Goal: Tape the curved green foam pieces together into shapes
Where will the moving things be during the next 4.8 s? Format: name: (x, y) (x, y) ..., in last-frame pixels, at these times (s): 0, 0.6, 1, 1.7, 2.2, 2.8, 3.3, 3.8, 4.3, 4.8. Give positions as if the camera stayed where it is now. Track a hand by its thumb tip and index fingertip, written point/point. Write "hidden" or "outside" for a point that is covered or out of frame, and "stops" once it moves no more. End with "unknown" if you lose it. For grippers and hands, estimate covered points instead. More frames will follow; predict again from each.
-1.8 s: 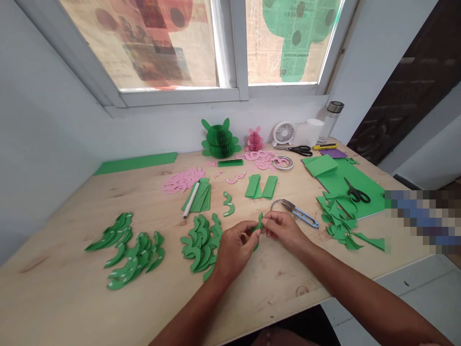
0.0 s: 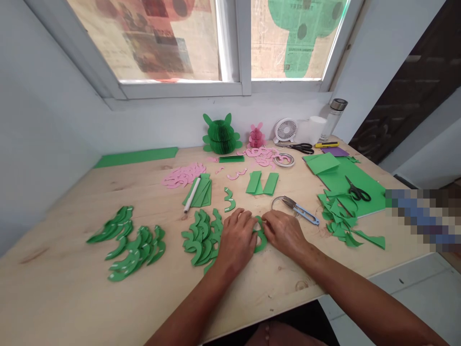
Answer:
blue-handled thread snips: (300, 210) (300, 210) (300, 210) (300, 210) (292, 205) (296, 207) (301, 201) (306, 197) (311, 204) (310, 197)
left hand: (253, 233)/(259, 223) (250, 235)/(256, 224) (240, 241)/(254, 226) (241, 230)/(250, 219) (245, 223)/(253, 218) (251, 225)/(258, 223) (255, 225)/(262, 224) (281, 231)/(286, 233) (286, 223)/(290, 225) (285, 215)/(288, 217)
right hand: (266, 224)/(264, 224) (260, 245)/(258, 225) (262, 249)/(258, 225) (263, 230)/(260, 217) (290, 198)/(287, 196) (296, 211)/(295, 203) (299, 205)/(297, 199) (302, 199)/(300, 192) (308, 196)/(300, 192) (301, 200)/(298, 198)

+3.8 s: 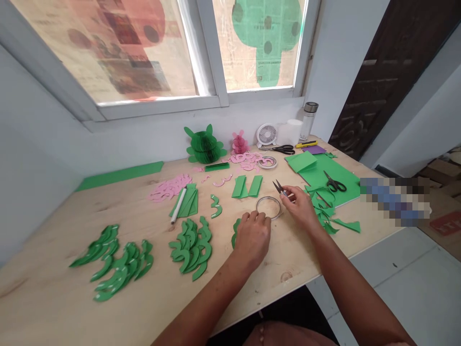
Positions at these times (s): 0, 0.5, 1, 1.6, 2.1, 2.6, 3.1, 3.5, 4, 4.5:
blue-handled thread snips: (285, 193) (288, 199) (287, 192) (290, 197) (286, 191) (279, 200) (276, 198) stops
thin roll of white tape: (269, 207) (268, 207) (264, 198) (269, 202) stops
left hand: (264, 228)/(270, 229) (269, 220)/(273, 222) (265, 212)/(268, 214) (265, 211)/(269, 200) (265, 209)/(270, 200) stops
right hand: (281, 196)/(280, 189) (283, 192)/(279, 189) (278, 197)/(277, 195) (277, 201)/(281, 203) (278, 195)/(277, 190) (278, 195)/(273, 206) stops

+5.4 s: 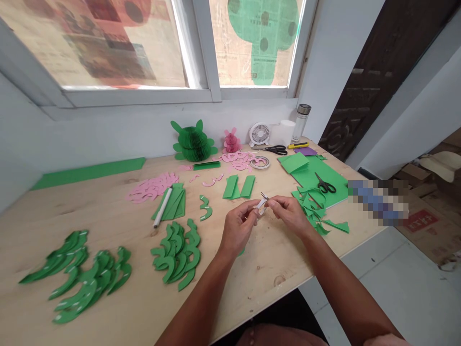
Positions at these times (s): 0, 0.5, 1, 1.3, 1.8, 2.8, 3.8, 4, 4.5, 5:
blue-handled thread snips: (268, 200) (271, 197) (281, 198) (284, 197) (280, 199) (255, 221) (255, 220) (258, 216) (267, 208) (269, 207)
small white piece of tape: hidden hidden (272, 187) (276, 184) (270, 188) (243, 220) (241, 218) (237, 216) (237, 218) (240, 220)
left hand: (259, 211)/(263, 204) (258, 211)/(262, 202) (258, 212)/(265, 203) (265, 214)/(270, 207) (256, 219)/(264, 212) (241, 218)/(242, 221) (237, 220)/(241, 222) (236, 218)/(238, 219) (237, 217)/(236, 217) (239, 218)/(240, 220)
right hand: (269, 202)/(264, 209) (268, 202)/(266, 205) (274, 200)/(275, 198) (277, 198)/(278, 197) (272, 202)/(273, 201) (250, 229)/(255, 222) (251, 226)/(257, 220) (253, 220)/(258, 216) (265, 210)/(268, 206) (269, 207)/(272, 203)

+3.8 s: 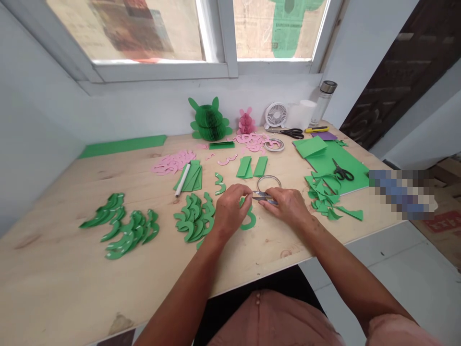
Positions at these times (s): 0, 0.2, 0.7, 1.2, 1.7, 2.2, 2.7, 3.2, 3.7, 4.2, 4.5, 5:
green figure-eight foam cutout: (249, 217) (249, 217) (249, 217) (249, 217) (249, 217) (249, 217) (249, 217) (249, 217) (249, 217) (247, 212) (247, 205) (245, 202)
blue-handled thread snips: (266, 198) (269, 195) (278, 189) (281, 189) (272, 184) stops
small white piece of tape: (253, 195) (249, 192) (249, 193) (252, 196) (255, 197) (258, 197) (261, 198) (262, 197) (263, 198) (263, 196) (264, 194) (256, 190)
left hand: (249, 196)/(252, 198) (248, 194)/(249, 195) (249, 193)/(248, 193) (251, 194)/(252, 196) (255, 196)/(255, 198) (257, 196)/(258, 201) (260, 199)/(261, 203) (260, 201)/(264, 204) (250, 196)/(252, 192) (244, 207)/(240, 214) (244, 201)/(242, 207) (245, 199)/(243, 206)
right hand: (262, 203)/(267, 199) (264, 199)/(269, 196) (276, 191)/(279, 188) (281, 188)/(283, 186) (270, 193)/(264, 191) (266, 201)/(260, 199) (265, 200)/(264, 204) (267, 201)/(268, 205) (266, 202)/(267, 205) (268, 198)/(267, 202) (266, 196)/(267, 198) (256, 192)/(260, 195)

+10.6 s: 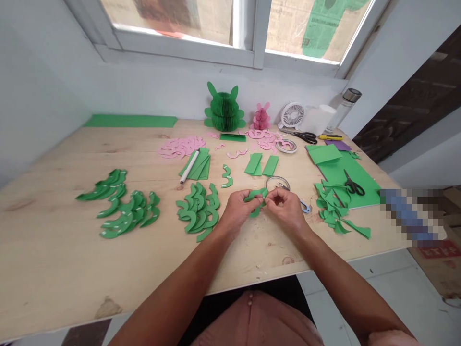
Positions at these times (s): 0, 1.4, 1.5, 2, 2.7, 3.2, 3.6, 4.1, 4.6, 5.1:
right hand: (267, 201)/(268, 204) (268, 197)/(265, 201) (269, 196)/(266, 200) (266, 199)/(269, 202) (267, 199)/(270, 203) (287, 186)/(284, 186) stops

